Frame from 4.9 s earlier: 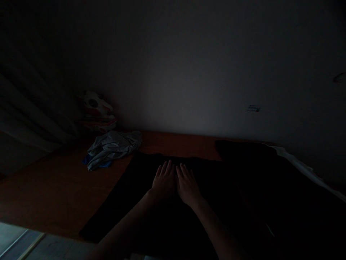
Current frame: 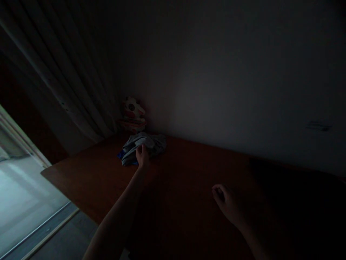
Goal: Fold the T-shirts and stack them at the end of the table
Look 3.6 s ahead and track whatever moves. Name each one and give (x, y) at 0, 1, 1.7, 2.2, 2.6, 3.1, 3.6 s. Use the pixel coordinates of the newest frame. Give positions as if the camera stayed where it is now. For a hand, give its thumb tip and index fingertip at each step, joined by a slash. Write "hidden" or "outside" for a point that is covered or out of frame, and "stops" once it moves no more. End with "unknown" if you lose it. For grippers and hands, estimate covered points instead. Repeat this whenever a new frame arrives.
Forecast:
gray T-shirt: (143, 147) (203, 190) (202, 184) (205, 194) (210, 184) (211, 195) (211, 196)
left hand: (145, 142)/(144, 145) (196, 187)/(195, 178) (180, 174)/(184, 169) (186, 194)/(195, 188) (171, 166)/(175, 160) (189, 177)/(184, 181) (185, 172)/(184, 171)
right hand: (214, 189)/(212, 190) (228, 181)/(227, 178) (238, 187)/(243, 192) (220, 185)/(219, 181) unknown

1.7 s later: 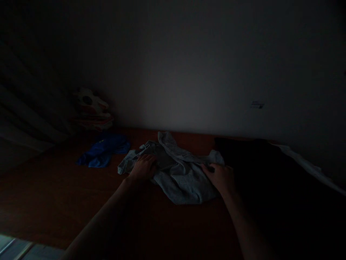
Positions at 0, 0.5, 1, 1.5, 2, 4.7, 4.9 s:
gray T-shirt: (176, 170) (178, 178) (183, 168) (183, 178) (184, 179) (175, 167) (173, 167)
left hand: (154, 166)/(158, 160) (159, 183)/(168, 175) (144, 160)/(148, 153) (161, 167)/(158, 172) (157, 163)/(157, 162) (150, 155)/(149, 153) (159, 165)/(156, 159)
right hand: (205, 165)/(209, 168) (190, 167)/(190, 164) unknown

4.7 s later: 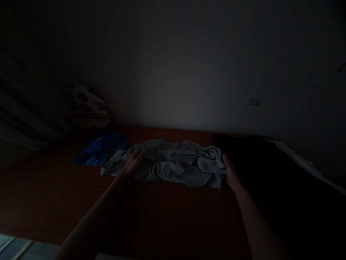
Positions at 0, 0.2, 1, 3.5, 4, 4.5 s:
gray T-shirt: (173, 164) (171, 163) (173, 177) (172, 187) (192, 173) (189, 180)
left hand: (148, 152)/(147, 150) (157, 162)/(154, 156) (147, 173)/(145, 170) (176, 184)/(185, 181) (156, 165)/(146, 156) (160, 156)/(164, 158)
right hand: (220, 154)/(213, 152) (202, 168)/(207, 153) (212, 167)/(207, 171) (167, 208)/(168, 188) (190, 168)/(192, 159) (177, 191)/(174, 170)

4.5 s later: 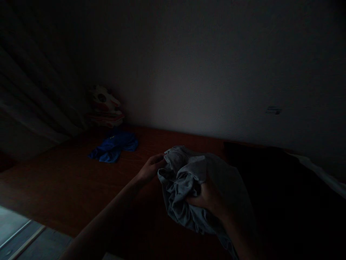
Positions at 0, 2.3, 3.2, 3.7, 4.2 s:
gray T-shirt: (200, 188) hidden (190, 170) (189, 168) (191, 161)

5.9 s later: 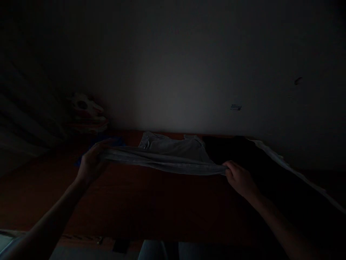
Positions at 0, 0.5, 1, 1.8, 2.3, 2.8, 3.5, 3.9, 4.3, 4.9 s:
gray T-shirt: (170, 155) (170, 179) (172, 178) (172, 180) (169, 177) (168, 179) (169, 182) (169, 187) (165, 187) (166, 188)
right hand: (226, 169)/(220, 169) (219, 204)/(225, 210) (208, 158)/(212, 157) (213, 148)/(212, 153) (217, 146)/(214, 147) (227, 165)/(224, 156) (199, 154)/(198, 153) (217, 187)/(215, 183) (204, 186)/(201, 184) (214, 185)/(214, 190)

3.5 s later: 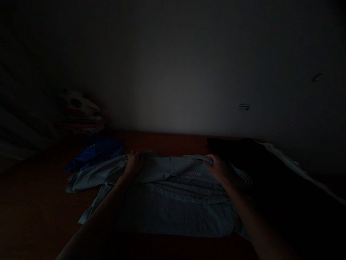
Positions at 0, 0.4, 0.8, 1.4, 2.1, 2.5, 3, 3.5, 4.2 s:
gray T-shirt: (170, 192) (170, 200) (166, 200) (167, 201) (173, 186) (175, 182) (173, 182) (172, 189) (172, 189)
left hand: (142, 155)/(143, 152) (125, 189)/(133, 178) (128, 184)/(132, 181) (129, 195)/(141, 181) (148, 138)/(149, 136) (155, 165)/(148, 156) (155, 169)/(150, 158) (155, 169)/(153, 160) (156, 180)/(156, 167)
right hand: (205, 160)/(203, 158) (229, 203)/(227, 198) (212, 201)/(208, 199) (227, 203)/(226, 207) (210, 144)/(208, 141) (205, 166)/(209, 161) (226, 157)/(229, 157) (218, 162)/(217, 156) (206, 199)/(206, 184)

